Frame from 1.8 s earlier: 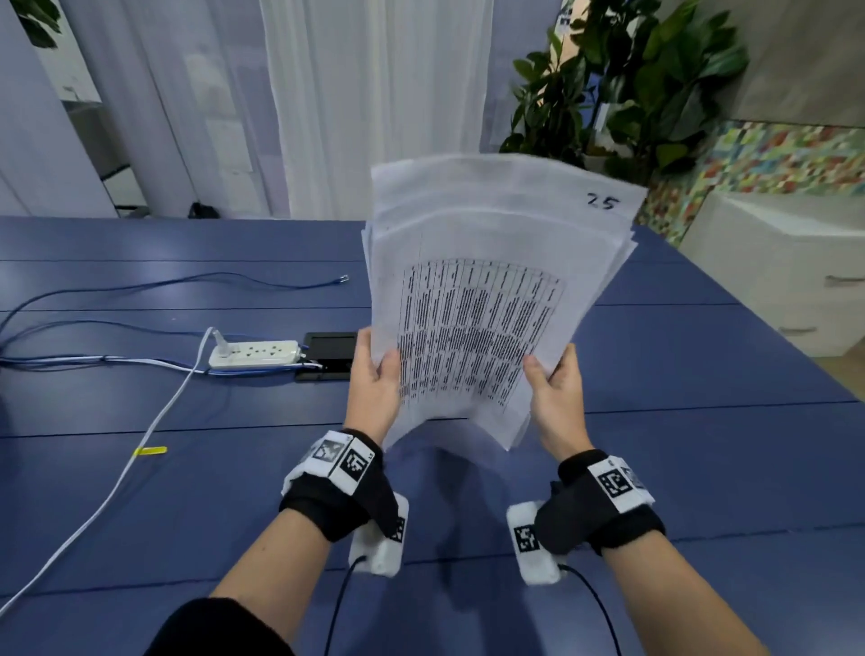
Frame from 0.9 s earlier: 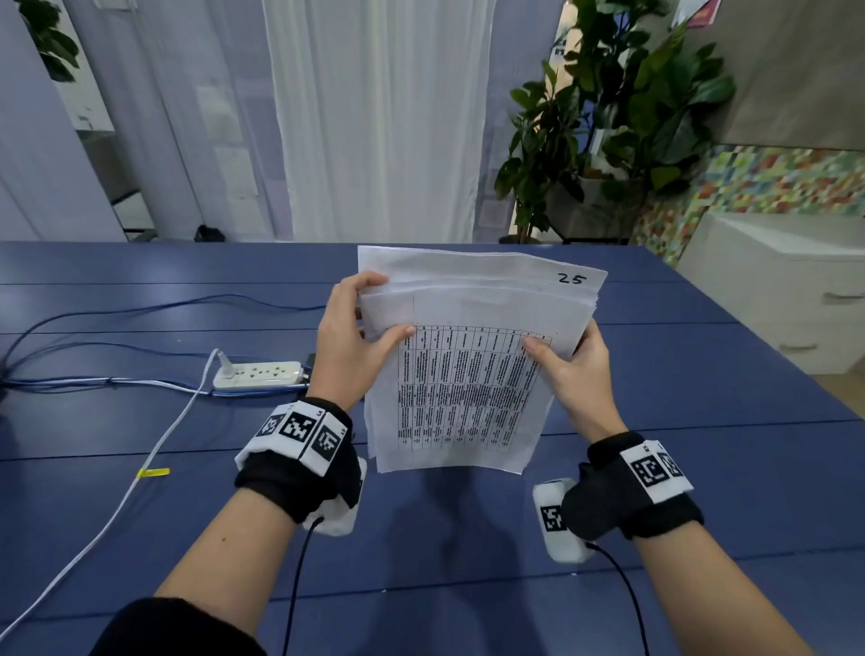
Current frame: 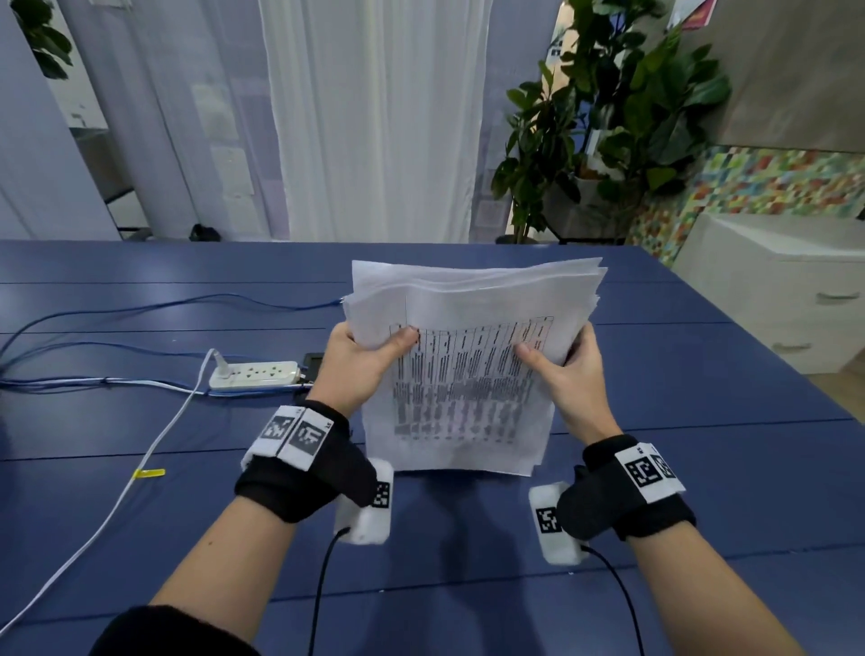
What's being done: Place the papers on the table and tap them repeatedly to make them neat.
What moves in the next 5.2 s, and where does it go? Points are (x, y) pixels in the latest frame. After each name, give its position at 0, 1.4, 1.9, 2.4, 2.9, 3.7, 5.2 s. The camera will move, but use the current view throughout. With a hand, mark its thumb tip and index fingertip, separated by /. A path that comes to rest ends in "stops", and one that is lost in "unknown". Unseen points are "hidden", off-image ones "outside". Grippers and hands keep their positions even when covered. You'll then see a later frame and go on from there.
stack of printed white papers: (466, 365) (463, 363) (458, 363) (468, 370) (469, 371) (475, 342) (466, 371)
left hand: (411, 337)/(413, 325) (377, 293)/(383, 281) (367, 299)/(371, 306) (422, 360)/(415, 342) (426, 382)/(401, 353) (427, 365)/(372, 325) (413, 418)/(411, 408)
right hand: (517, 348)/(548, 317) (529, 322)/(556, 303) (525, 331)/(534, 318) (529, 335)/(538, 316) (510, 372)/(531, 344) (518, 373)/(530, 349) (496, 430)/(504, 407)

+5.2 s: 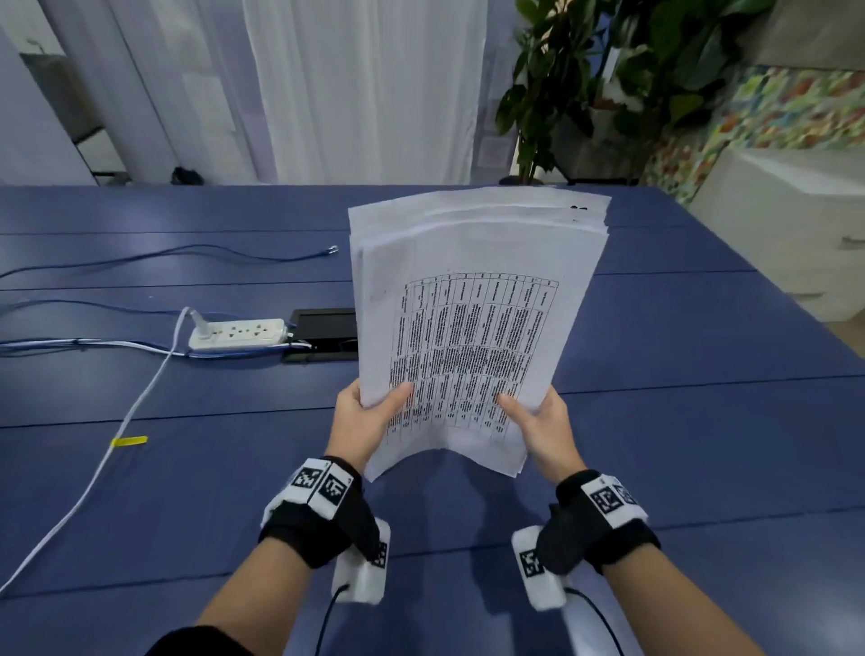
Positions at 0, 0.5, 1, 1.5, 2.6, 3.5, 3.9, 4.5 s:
stack of printed white papers: (466, 331) (376, 321) (449, 401) (450, 422) (454, 415) (460, 431) (477, 426) (449, 390)
left hand: (407, 384)/(405, 374) (344, 353)/(337, 352) (316, 411)/(303, 377) (355, 423)/(351, 413) (307, 402)/(301, 381) (356, 439)/(342, 395) (384, 428)/(366, 389) (345, 388)/(306, 368)
right hand: (499, 394)/(507, 370) (496, 409)/(494, 389) (542, 407)/(546, 385) (547, 423)/(551, 393) (566, 419)/(560, 380) (574, 431)/(564, 391) (576, 431)/(577, 396) (539, 409)/(550, 378)

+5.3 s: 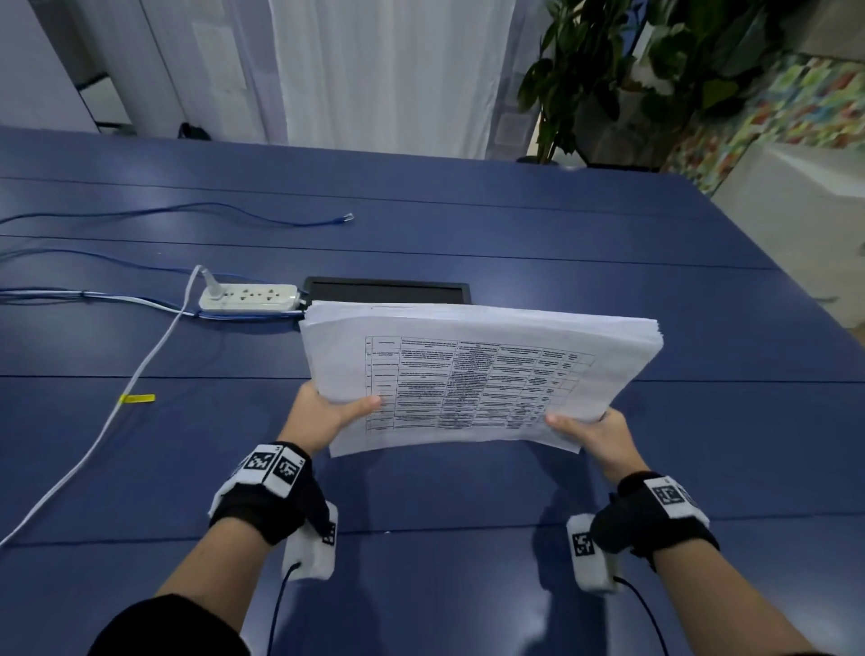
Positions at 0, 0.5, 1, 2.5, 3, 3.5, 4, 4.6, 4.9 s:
stack of printed white papers: (473, 376) (472, 312) (436, 389) (457, 368) (457, 391) (454, 392) (455, 395) (453, 391) (452, 375)
left hand: (380, 402)/(373, 374) (357, 372)/(357, 355) (343, 410)/(345, 397) (377, 374)/(370, 343) (363, 399)/(352, 355) (353, 386)/(343, 345) (358, 373)/(340, 319) (352, 359)/(345, 340) (357, 380)/(350, 347)
right hand: (550, 423)/(551, 399) (558, 377)/(562, 363) (537, 411)/(536, 402) (550, 381)/(548, 346) (583, 393)/(571, 356) (617, 345)/(625, 347) (620, 342)/(627, 338) (557, 401)/(563, 373) (544, 389)/(548, 358)

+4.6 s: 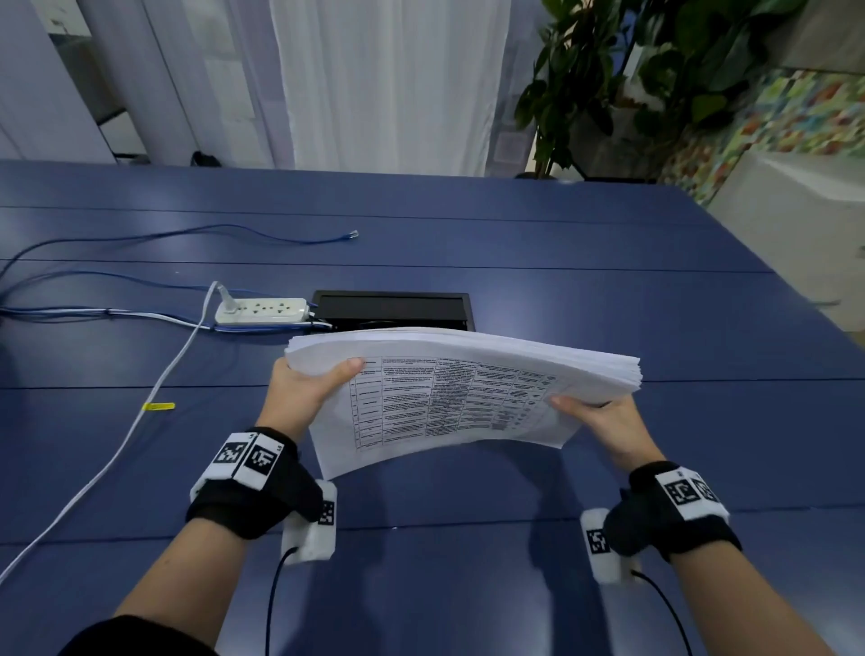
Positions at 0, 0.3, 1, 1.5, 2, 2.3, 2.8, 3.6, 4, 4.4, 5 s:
stack of printed white papers: (453, 390) (452, 374) (460, 380) (457, 382) (453, 386) (435, 414) (436, 437) (485, 494) (488, 491) (483, 318) (476, 341)
left hand: (359, 361)/(352, 344) (363, 381)/(357, 350) (371, 396)/(365, 369) (374, 428)/(371, 398) (372, 442)/(369, 415) (365, 456)/(363, 438) (374, 482)/(371, 464) (386, 512)/(380, 487) (435, 471)/(429, 451) (403, 357)/(390, 321) (432, 332)/(413, 286)
right hand: (550, 396)/(557, 371) (537, 385)/(542, 358) (542, 410)/(546, 378) (531, 431)/(534, 401) (526, 439)/(532, 415) (536, 454)/(534, 448) (550, 436)/(543, 452) (544, 500)/(534, 475) (537, 468)/(536, 447) (538, 354)/(555, 323) (529, 320)/(541, 301)

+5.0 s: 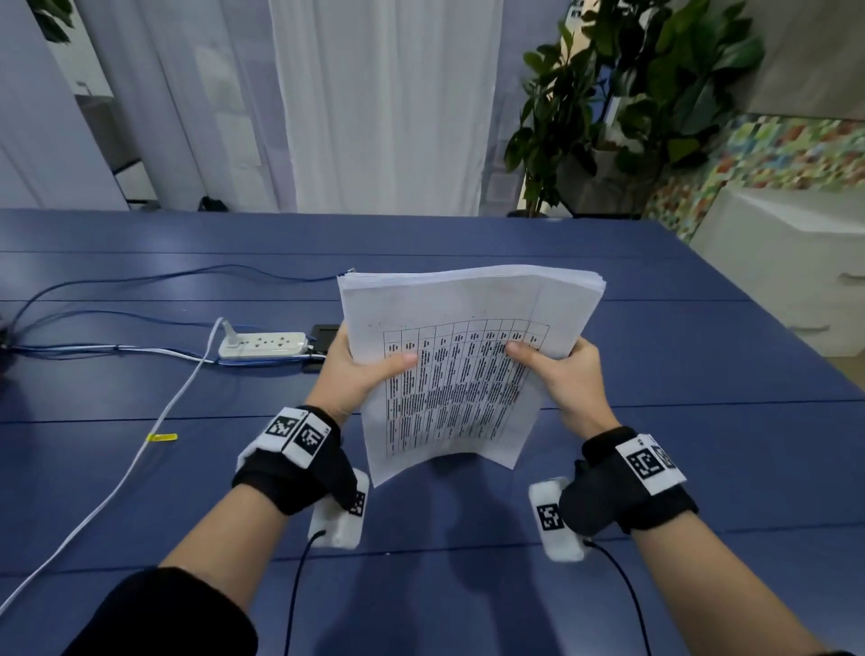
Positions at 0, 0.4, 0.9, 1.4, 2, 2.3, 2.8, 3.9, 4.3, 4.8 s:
stack of printed white papers: (459, 368) (464, 352) (467, 369) (468, 366) (469, 362) (469, 366) (472, 364) (455, 348) (454, 351) (446, 405)
left hand: (419, 360)/(401, 319) (416, 335)/(414, 309) (429, 312)/(366, 246) (403, 295)/(397, 270) (418, 316)/(384, 270) (429, 327)/(416, 307) (428, 310)/(423, 305) (420, 404)/(415, 385) (415, 433)/(412, 416) (421, 470)/(412, 463)
right hand: (508, 348)/(519, 331) (515, 332)/(529, 313) (526, 327)/(561, 292) (547, 308)/(577, 275) (557, 294)/(580, 265) (560, 299)/(553, 264) (564, 291)/(548, 264) (478, 397)/(484, 389) (476, 432)/(482, 415) (496, 470)/(501, 455)

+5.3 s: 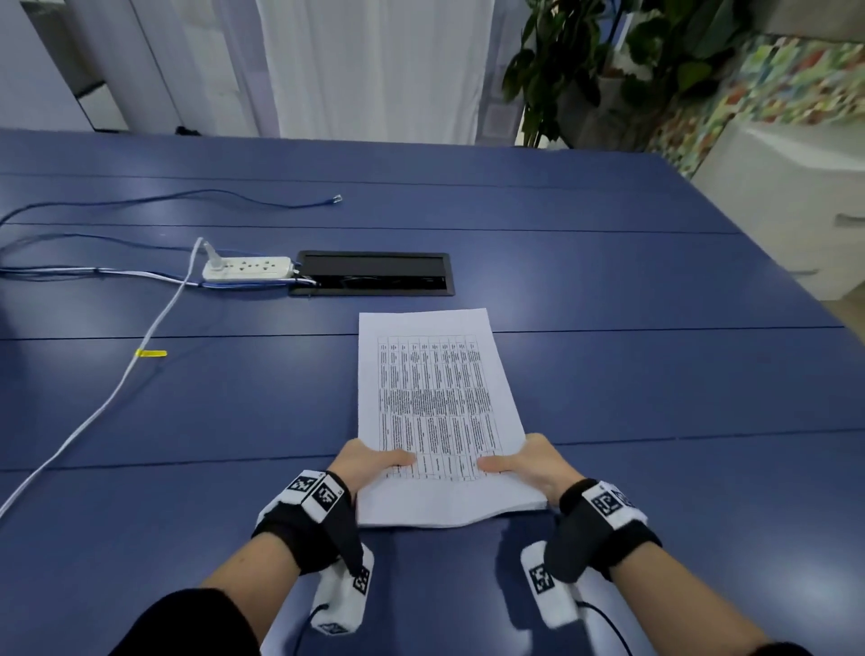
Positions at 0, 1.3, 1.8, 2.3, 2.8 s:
stack of printed white papers: (434, 407) (430, 385) stops
left hand: (416, 455)/(394, 455) (348, 459)/(358, 461) (336, 477)/(365, 471) (335, 478)/(360, 469) (348, 471)/(346, 467)
right hand: (477, 467)/(480, 451) (515, 452)/(507, 454) (536, 464)/(535, 463) (536, 468)/(541, 462) (537, 466)/(545, 463)

